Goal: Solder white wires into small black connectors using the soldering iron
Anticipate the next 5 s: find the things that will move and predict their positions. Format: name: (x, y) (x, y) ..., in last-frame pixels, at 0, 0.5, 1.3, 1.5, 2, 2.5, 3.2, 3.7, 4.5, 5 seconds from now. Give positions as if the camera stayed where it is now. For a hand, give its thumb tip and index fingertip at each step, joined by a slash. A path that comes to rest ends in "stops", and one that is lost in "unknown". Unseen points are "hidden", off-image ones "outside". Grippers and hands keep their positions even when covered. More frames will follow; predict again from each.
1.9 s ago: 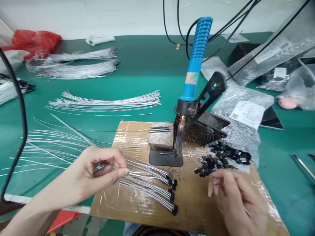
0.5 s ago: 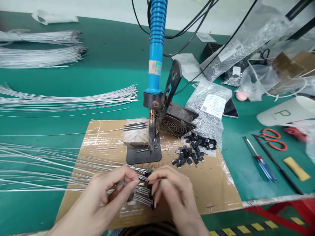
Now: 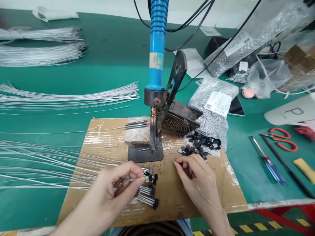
white wire: (76, 182) (74, 183) (76, 180) (77, 180) (84, 181) (84, 180) (81, 176) (81, 173) (82, 168) (81, 167)
small black connector: hidden hidden (174, 163) (163, 167) (153, 170) (152, 169) (150, 161) (151, 159) (152, 154) (152, 153)
thin silver solder wire: (202, 193) (200, 198) (193, 185) (186, 185) (181, 191) (180, 190) (173, 172) (175, 185) (174, 181) (174, 180)
left hand: (144, 179)/(141, 187) (142, 173)/(139, 185) (145, 169)/(139, 180) (145, 171)/(141, 180) (152, 172)/(148, 183) (153, 170)/(149, 181) (150, 164)/(147, 173) (151, 158)/(149, 167) (150, 153)/(149, 161) (149, 153)/(149, 160)
right hand: (178, 161)/(176, 163) (177, 162)/(178, 165) (175, 164)/(173, 162) (167, 168)/(162, 166) (157, 172)/(153, 173) (155, 172)/(153, 173) (179, 168)/(176, 181) (167, 170)/(169, 183) (165, 165)/(167, 177) (164, 166)/(167, 176)

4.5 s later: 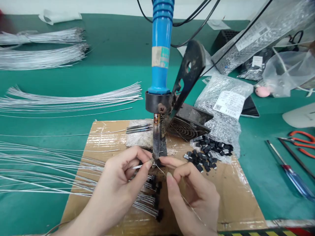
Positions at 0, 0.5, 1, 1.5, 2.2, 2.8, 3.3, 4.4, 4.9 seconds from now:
white wire: (79, 180) (77, 179) (76, 179) (74, 180) (72, 182) (70, 183) stops
thin silver solder wire: (181, 195) (181, 195) (182, 196) (182, 197) (179, 199) (178, 200) stops
right hand: (170, 175)/(173, 190) (169, 176)/(173, 189) (170, 175)/(173, 189) (169, 176)/(172, 189) (168, 179)/(169, 189) (167, 179)/(169, 189) (167, 179)/(168, 188) stops

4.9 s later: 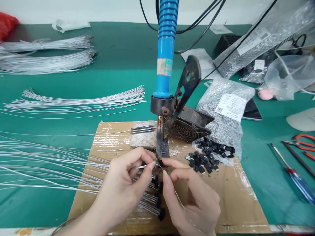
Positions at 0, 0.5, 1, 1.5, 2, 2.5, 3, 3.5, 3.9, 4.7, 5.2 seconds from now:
white wire: (68, 136) (68, 136) (68, 136) (68, 136) (68, 136) (68, 136) (68, 136) (68, 136) (37, 140) (29, 150) (42, 154)
thin silver solder wire: (178, 197) (177, 198) (176, 197) (176, 197) (176, 197) (190, 188) (202, 181) (212, 176) (211, 177) (212, 180) (225, 181)
left hand: (156, 163)/(156, 170) (155, 164)/(156, 171) (155, 165)/(156, 171) (155, 166)/(156, 172) (155, 165)/(156, 172) (153, 167)/(153, 174) (111, 161)/(118, 153) (119, 134)/(124, 133) (120, 132)/(124, 133) (116, 140)/(119, 140) (101, 136)/(105, 132)
right hand: (168, 177)/(169, 184) (168, 178)/(168, 184) (169, 175)/(168, 183) (168, 175)/(167, 183) (168, 175)/(167, 183) (180, 173)/(181, 174) unknown

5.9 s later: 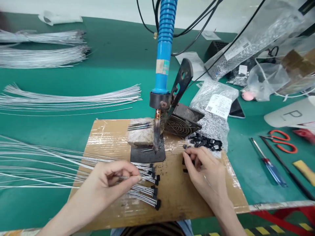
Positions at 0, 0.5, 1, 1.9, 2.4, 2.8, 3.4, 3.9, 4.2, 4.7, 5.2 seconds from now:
white wire: (66, 159) (69, 177) (73, 179) (84, 178) (84, 177) (84, 176) (86, 172) (86, 167) (86, 167) (85, 167) (83, 168)
small black connector: (185, 151) (185, 163) (175, 164) (155, 166) (155, 166) (155, 163) (156, 156) stops
thin silver solder wire: (205, 179) (208, 179) (197, 180) (184, 186) (184, 186) (179, 170) (182, 182) (179, 181) stops
left hand: (139, 177)/(137, 183) (145, 173)/(141, 184) (146, 169)/(142, 180) (154, 169)/(151, 177) (154, 168)/(150, 176) (153, 164)/(150, 170) (153, 158)/(151, 163) (151, 155)/(151, 160) stops
right hand: (186, 153)/(185, 156) (186, 163)/(185, 165) (179, 165)/(174, 162) (162, 168)/(155, 167) (161, 168)/(154, 167) (182, 168)/(169, 153) (170, 165)/(173, 175) (167, 166)/(171, 174) (168, 165)/(172, 175) (168, 164)/(171, 175) (166, 166)/(170, 175)

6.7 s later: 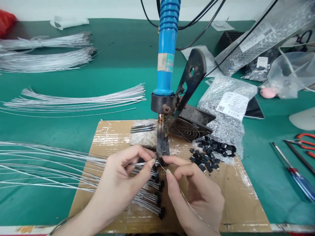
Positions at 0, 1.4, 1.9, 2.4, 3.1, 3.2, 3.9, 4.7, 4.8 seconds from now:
white wire: (81, 174) (81, 174) (79, 175) (78, 176) (77, 176) (77, 176) (77, 175) (69, 176) (69, 176)
small black connector: (160, 161) (160, 161) (160, 161) (160, 162) (160, 162) (160, 162) (159, 162) (153, 172) (153, 172)
thin silver solder wire: (183, 195) (181, 196) (180, 198) (180, 198) (179, 197) (179, 197) (179, 197) (244, 181) (242, 180)
left hand: (153, 162)/(153, 167) (153, 163)/(154, 167) (154, 162)/(155, 168) (153, 163)/(155, 169) (154, 162)/(155, 169) (154, 163)/(155, 169) (154, 164)/(155, 170) (144, 168)/(142, 174) (144, 169)/(143, 176)
right hand: (170, 176)/(172, 184) (170, 175)/(170, 182) (170, 176)/(170, 183) (170, 174)/(169, 183) (170, 173)/(168, 182) (170, 173)/(167, 181) (169, 173)/(167, 181) (268, 172)/(229, 160) (265, 172)/(226, 160)

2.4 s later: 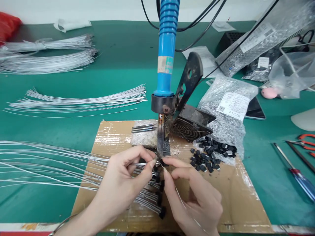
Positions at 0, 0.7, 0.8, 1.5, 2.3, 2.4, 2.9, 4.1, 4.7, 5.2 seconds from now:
white wire: (81, 174) (80, 174) (80, 174) (80, 173) (73, 174) (72, 175) hidden hidden hidden hidden
white wire: (70, 116) (70, 116) (70, 116) (70, 116) (70, 116) (70, 116) (70, 116) (41, 136) (62, 178) (71, 190)
small black connector: (160, 161) (161, 161) (161, 161) (160, 161) (153, 171) (153, 172) hidden hidden hidden hidden
thin silver solder wire: (180, 197) (179, 195) (179, 196) (179, 196) (245, 181) (242, 180) hidden hidden (197, 204) (177, 203)
left hand: (154, 162)/(155, 168) (155, 162)/(156, 168) (154, 163)/(156, 168) (154, 163)/(156, 169) (145, 168)/(143, 174) (145, 169)/(144, 175) (114, 130)/(117, 123) (107, 132)/(105, 136) (140, 180)/(138, 191) (146, 187)/(140, 202)
right hand: (170, 173)/(169, 182) (170, 173)/(168, 182) (170, 172)/(168, 181) (170, 173)/(168, 180) (269, 173)/(230, 161) (265, 172)/(227, 160) (248, 168)/(219, 164) (239, 167)/(217, 167) (157, 221)/(161, 183) (167, 193)/(166, 209)

